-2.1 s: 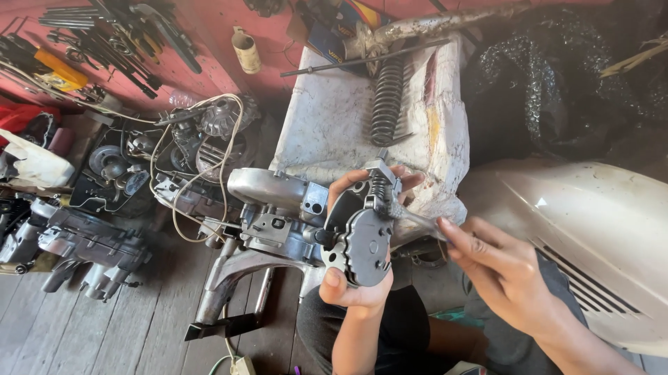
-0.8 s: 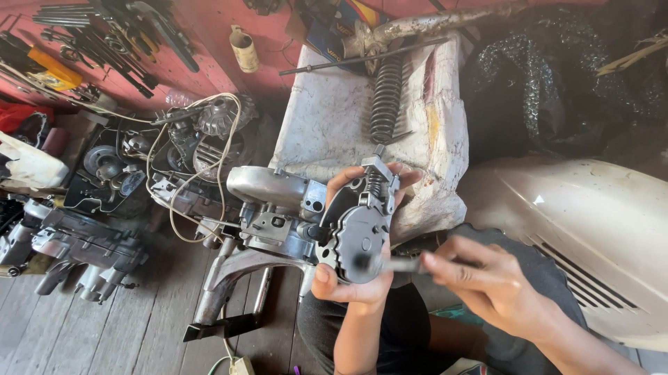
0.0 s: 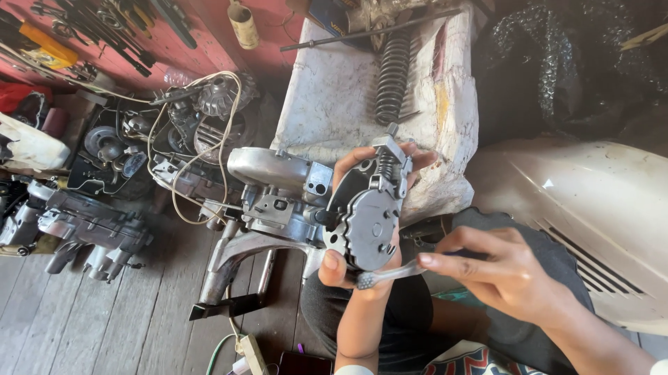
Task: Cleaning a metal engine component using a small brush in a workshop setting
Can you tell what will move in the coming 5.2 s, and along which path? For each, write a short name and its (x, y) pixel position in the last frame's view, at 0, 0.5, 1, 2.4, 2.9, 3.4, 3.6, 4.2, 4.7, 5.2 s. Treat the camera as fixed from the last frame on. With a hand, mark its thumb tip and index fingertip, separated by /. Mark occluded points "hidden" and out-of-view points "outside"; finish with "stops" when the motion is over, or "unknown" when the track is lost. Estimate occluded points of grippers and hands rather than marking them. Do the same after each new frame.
metal gear selector assembly: (367, 214) (369, 212) (370, 210) (384, 208) (380, 203) (369, 201) (377, 207) (380, 205) (375, 203) (363, 221)
small cleaning brush: (401, 273) (409, 268) (412, 238) (441, 204) (448, 195) (422, 224) (426, 245) (430, 227) (430, 211) (440, 205)
left hand: (338, 254)/(373, 151) (334, 253)/(381, 152) (324, 245)/(387, 153) (345, 236)/(400, 151) (342, 229)/(398, 148) (335, 230)/(384, 150) (345, 235)/(389, 154) (332, 219)/(409, 158) (333, 225)/(395, 151) (310, 247)/(388, 164)
right hand: (442, 274)/(418, 262) (449, 263)/(430, 248) (456, 260)/(434, 233) (469, 247)/(455, 217) (463, 245)/(453, 215) (454, 259)/(438, 228) (454, 265)/(445, 237) (458, 255)/(447, 223) (455, 253)/(441, 220) (457, 259)/(446, 227)

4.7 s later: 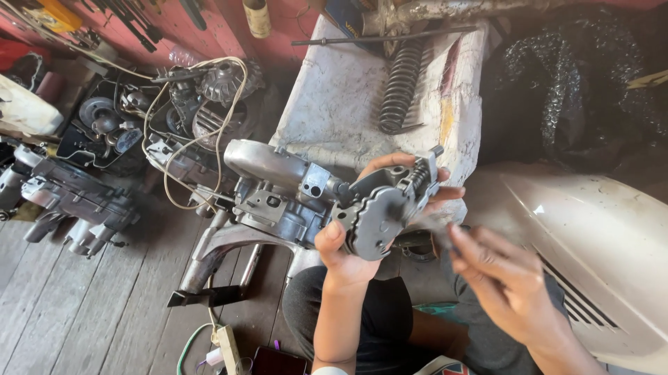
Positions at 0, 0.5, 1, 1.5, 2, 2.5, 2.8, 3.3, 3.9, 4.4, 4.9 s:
metal gear selector assembly: (384, 207) (371, 224) (377, 221) (374, 223) (376, 226) (372, 230) (379, 230) (377, 231) (384, 233) (364, 225) (365, 222)
small cleaning brush: (434, 222) (445, 217) (399, 266) (407, 251) (399, 267) (395, 285) (401, 306) (416, 261) (392, 300) (435, 224) (404, 269)
left hand: (341, 224)/(409, 158) (316, 243)/(402, 170) (320, 239)/(408, 172) (314, 236)/(409, 176) (320, 243)/(407, 177) (325, 250)/(406, 177) (337, 252)/(413, 178) (334, 254)/(406, 178) (339, 257)/(413, 183) (320, 243)/(391, 171) (317, 242)/(390, 169)
right hand: (454, 266)/(445, 232) (455, 273)/(450, 240) (440, 283)/(422, 255) (437, 279)/(426, 248) (435, 289)/(419, 265) (435, 299)/(423, 274) (438, 305)/(426, 288) (436, 291)/(423, 266) (432, 300)/(414, 281) (454, 271)/(446, 242) (428, 292)/(413, 266)

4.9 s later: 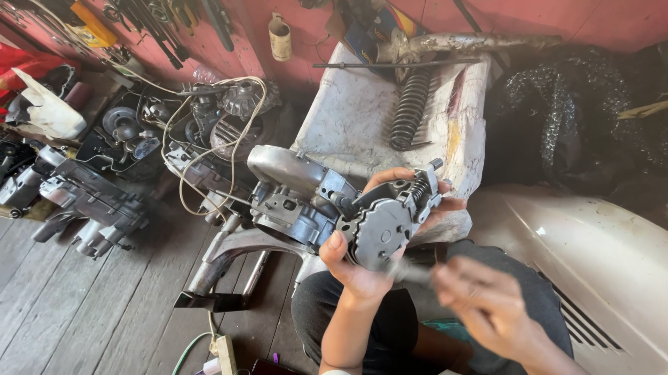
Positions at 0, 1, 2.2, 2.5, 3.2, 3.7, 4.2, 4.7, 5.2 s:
metal gear selector assembly: (387, 220) (400, 223) (407, 222) (412, 226) (407, 224) (406, 227) (411, 225) (403, 217) (393, 214)
small cleaning brush: (417, 273) (433, 248) (414, 280) (426, 268) (431, 261) (453, 245) (446, 270) (442, 279) (451, 265)
left hand: (343, 235)/(411, 173) (361, 238)/(427, 180) (368, 241)/(429, 181) (375, 246)/(434, 180) (364, 240)/(434, 183) (370, 244)/(435, 181) (393, 256)/(434, 179) (409, 254)/(413, 172) (419, 258)/(394, 165)
right hand: (440, 297)/(426, 269) (454, 291)/(447, 256) (444, 303)/(426, 278) (451, 299)/(438, 273) (455, 280)/(448, 259) (463, 273)/(458, 253) (460, 283)/(455, 261) (459, 289)/(455, 266) (465, 282)/(461, 258)

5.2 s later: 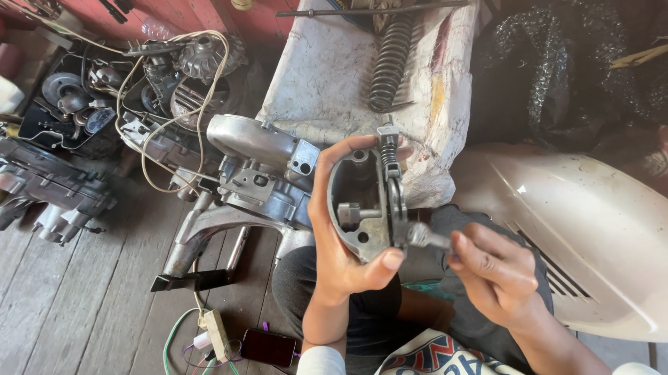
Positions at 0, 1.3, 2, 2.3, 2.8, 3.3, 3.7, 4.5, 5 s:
metal gear selector assembly: (371, 200) (338, 205) (328, 207) (295, 192) (303, 189) (406, 208) (395, 213) (393, 212) (381, 208)
small cleaning brush: (436, 241) (434, 215) (430, 222) (392, 224) (419, 236) (463, 205) (407, 262) (420, 251) (436, 217)
left hand: (401, 254)/(371, 138) (417, 225)/(307, 155) (408, 231)/(280, 160) (353, 227)/(251, 151) (340, 236)/(284, 135) (373, 258)/(431, 144) (326, 222)/(437, 158) (332, 234)/(425, 154) (327, 228)/(411, 149)
right hand: (451, 256)/(448, 235) (455, 242)/(450, 219) (446, 249)/(442, 224) (425, 251)/(408, 225) (439, 247)/(434, 229) (453, 243)/(457, 216) (429, 269)/(417, 257) (447, 256)/(442, 240) (448, 248)/(444, 225)

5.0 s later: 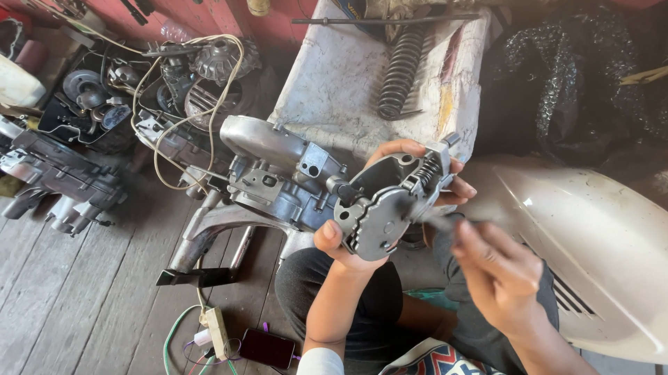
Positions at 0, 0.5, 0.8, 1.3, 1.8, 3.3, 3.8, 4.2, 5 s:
metal gear selector assembly: (388, 206) (383, 212) (381, 223) (380, 231) (365, 229) (375, 208) (376, 212) (375, 204) (407, 194)
small cleaning brush: (440, 221) (452, 209) (474, 203) (462, 245) (476, 215) (461, 216) (435, 257) (483, 210) (466, 197)
left hand: (336, 224)/(419, 151) (352, 260)/(406, 151) (355, 279)/(408, 163) (350, 299)/(411, 171) (336, 292)/(392, 165) (401, 276)/(387, 152) (399, 283)/(391, 158) (393, 270)/(388, 148) (363, 207)/(441, 144)
right hand: (452, 251)/(449, 228) (463, 243)/(462, 215) (479, 240)/(482, 213) (468, 249)/(468, 231) (471, 247)/(472, 229) (482, 239)/(483, 216) (463, 255)/(461, 237) (489, 233)/(496, 212) (470, 226)/(477, 203)

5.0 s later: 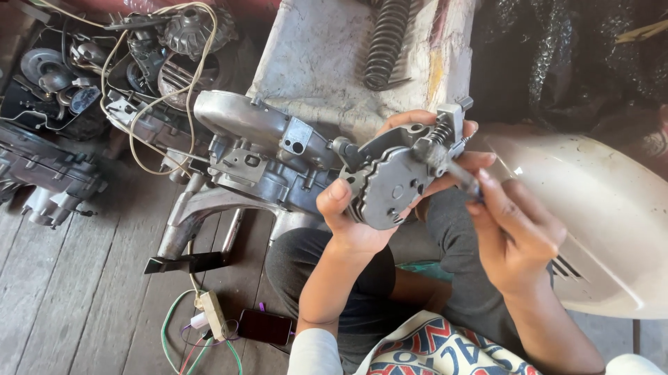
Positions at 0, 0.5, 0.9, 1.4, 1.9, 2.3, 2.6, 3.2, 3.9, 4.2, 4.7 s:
metal gear selector assembly: (397, 172) (382, 173) (369, 180) (353, 180) (360, 170) (367, 166) (367, 168) (366, 182) (353, 176) (359, 174) (350, 176)
small cleaning brush: (459, 174) (439, 197) (410, 234) (401, 238) (399, 238) (427, 193) (439, 181) (426, 208) (381, 248) (422, 236) (400, 232)
left hand: (349, 187)/(433, 116) (334, 205)/(409, 113) (315, 212)/(387, 112) (295, 213)/(369, 109) (297, 192)/(380, 101) (304, 189)/(386, 104) (312, 193)/(384, 100) (340, 230)/(374, 114) (318, 217)/(362, 103) (319, 210)/(375, 106) (290, 203)/(369, 112)
right hand: (464, 204)/(471, 180) (455, 215)/(459, 192) (437, 230)/(436, 210) (430, 234)/(427, 213) (432, 230)/(431, 209) (443, 219)/(442, 195) (450, 209)/(454, 183) (440, 227)/(442, 202) (417, 249)/(406, 229) (433, 238)/(435, 220) (420, 234)/(416, 215)

